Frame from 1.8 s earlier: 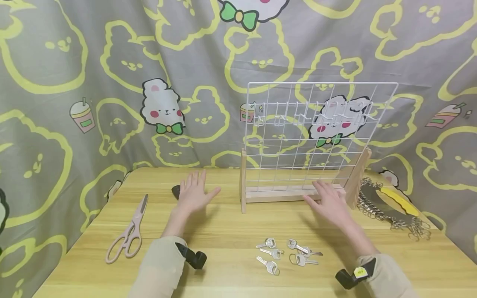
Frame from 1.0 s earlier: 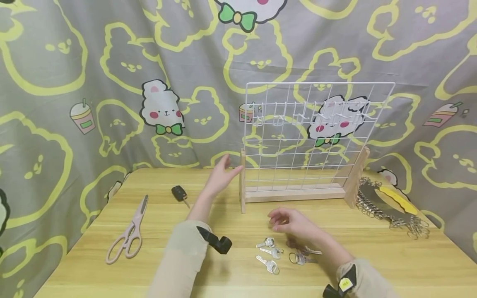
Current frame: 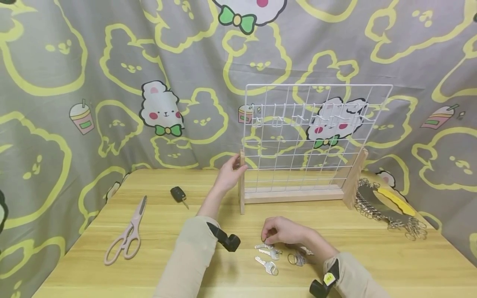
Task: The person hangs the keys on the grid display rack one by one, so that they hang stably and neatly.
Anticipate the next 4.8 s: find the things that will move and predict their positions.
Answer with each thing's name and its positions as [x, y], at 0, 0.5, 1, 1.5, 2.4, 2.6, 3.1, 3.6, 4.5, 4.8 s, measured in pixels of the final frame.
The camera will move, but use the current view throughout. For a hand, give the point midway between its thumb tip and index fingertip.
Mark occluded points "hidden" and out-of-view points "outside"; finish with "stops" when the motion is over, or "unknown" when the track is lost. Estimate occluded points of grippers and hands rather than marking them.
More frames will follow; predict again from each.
silver key with ring: [264, 245] [264, 246] [266, 243] [281, 216] [272, 154] [264, 146] [263, 132] [261, 131] [257, 130] [257, 130]
right hand: [265, 245] [266, 247] [269, 242] [278, 216] [269, 146] [264, 137] [264, 122] [264, 121] [271, 147] [276, 174]

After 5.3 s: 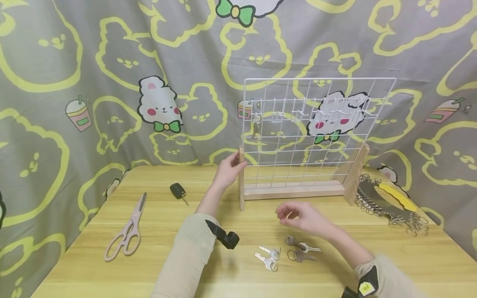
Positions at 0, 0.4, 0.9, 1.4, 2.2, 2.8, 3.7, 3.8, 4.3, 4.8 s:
silver key with ring: [272, 252] [272, 252] [272, 252] [275, 250] [287, 207] [290, 171] [286, 131] [286, 130] [283, 127] [281, 128]
right hand: [279, 221] [279, 248] [279, 257] [281, 249] [287, 202] [291, 161] [289, 120] [288, 118] [286, 115] [284, 119]

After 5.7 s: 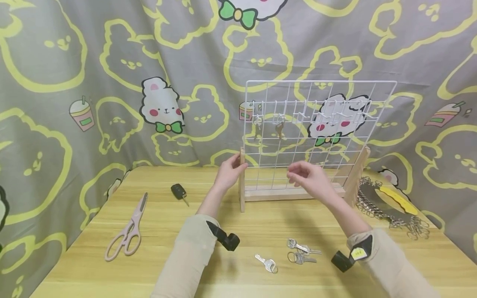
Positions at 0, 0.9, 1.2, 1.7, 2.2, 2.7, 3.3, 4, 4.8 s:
silver key with ring: [267, 263] [267, 263] [267, 263] [265, 263] [263, 263] [263, 260] [276, 245] [295, 212] [312, 160]
right hand: [289, 175] [273, 257] [272, 270] [274, 278] [274, 276] [272, 262] [278, 246] [296, 209] [317, 153]

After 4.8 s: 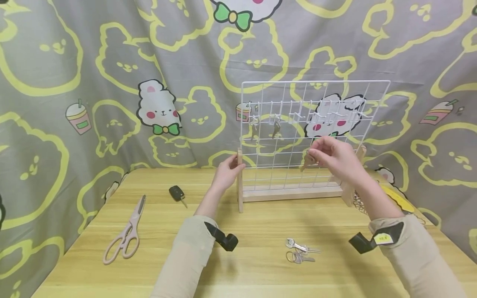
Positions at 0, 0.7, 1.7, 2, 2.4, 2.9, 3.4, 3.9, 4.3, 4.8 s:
silver key with ring: [308, 160] [308, 131] [300, 128] stops
right hand: [313, 152] [311, 120] [306, 120] [305, 128] [305, 158] [303, 196] [295, 232] [291, 247] [293, 247] [293, 241]

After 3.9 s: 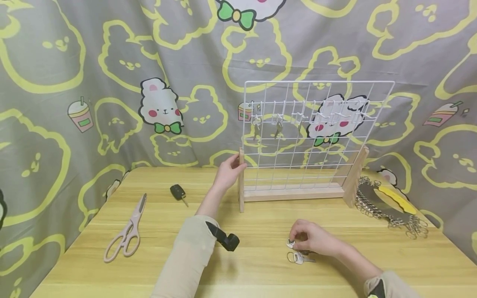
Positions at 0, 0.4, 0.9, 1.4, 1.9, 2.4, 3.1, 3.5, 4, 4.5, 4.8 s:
silver key with ring: [294, 245] [294, 244] [294, 243] [303, 233] [308, 213] [312, 178] [322, 138] [328, 130] [328, 129] [320, 128] [320, 128]
right hand: [293, 248] [294, 248] [294, 241] [300, 227] [310, 207] [315, 171] [326, 130] [333, 119] [333, 117] [329, 127] [319, 157]

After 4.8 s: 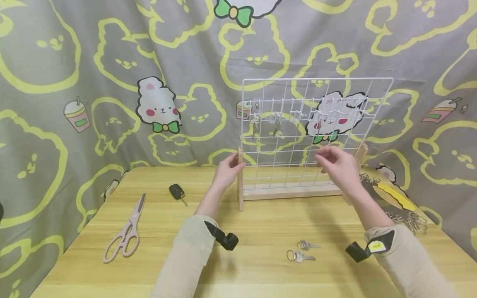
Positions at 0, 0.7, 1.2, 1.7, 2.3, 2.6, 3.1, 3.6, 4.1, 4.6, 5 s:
silver key with large ring: [300, 256] [300, 256] [300, 256] [297, 254] [297, 252] [301, 258] [297, 258] [301, 236] [319, 198] [338, 165] [347, 146]
right hand: [318, 155] [299, 223] [290, 251] [289, 258] [290, 256] [291, 256] [294, 251] [304, 231] [322, 193] [342, 159] [353, 136]

